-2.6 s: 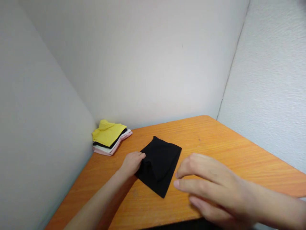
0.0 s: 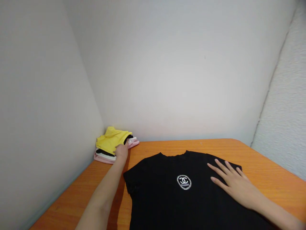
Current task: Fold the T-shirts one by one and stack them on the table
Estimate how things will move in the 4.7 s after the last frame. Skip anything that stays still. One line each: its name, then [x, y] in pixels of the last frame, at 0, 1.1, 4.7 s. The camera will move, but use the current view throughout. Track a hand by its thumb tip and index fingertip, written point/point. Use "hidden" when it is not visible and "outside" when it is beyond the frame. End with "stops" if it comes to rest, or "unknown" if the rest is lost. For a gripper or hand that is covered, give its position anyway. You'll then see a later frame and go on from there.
black T-shirt with logo: [189, 198] outside outside
right hand: [213, 180]/[208, 165] [223, 218]/[215, 183] [149, 182]/[153, 167]

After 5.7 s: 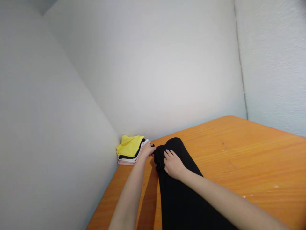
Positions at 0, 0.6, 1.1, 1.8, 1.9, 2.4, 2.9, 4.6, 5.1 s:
black T-shirt with logo: [186, 192] [188, 187] [188, 202] [188, 214] [188, 212] [184, 180] [183, 177] hidden hidden
left hand: [157, 147]/[155, 148] [174, 156]/[173, 150] [168, 166]/[171, 155] outside outside [163, 159]/[160, 152] [179, 168]/[173, 158] [138, 151]/[135, 150] [136, 155]/[138, 155]
right hand: [163, 168]/[164, 160] [157, 197]/[165, 173] outside outside unknown

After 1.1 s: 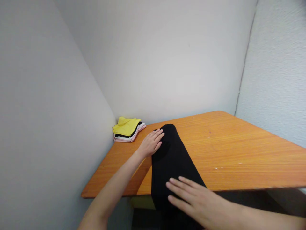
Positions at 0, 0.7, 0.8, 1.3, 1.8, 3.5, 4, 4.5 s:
black T-shirt with logo: [175, 167] [173, 175] [174, 173] [173, 156] [171, 154] hidden hidden [243, 139]
yellow T-shirt: [127, 126] [127, 126] [127, 126] [127, 126] [127, 126] [126, 125] [132, 127] [136, 172]
left hand: [162, 143]/[166, 135] [154, 206]/[159, 207] [153, 200]/[158, 201] [158, 138]/[155, 133] [170, 146]/[166, 139] [134, 131]/[132, 130] [133, 133]/[135, 133] [126, 173]/[123, 181]
right hand: outside/[167, 199] [215, 205]/[205, 206] unknown

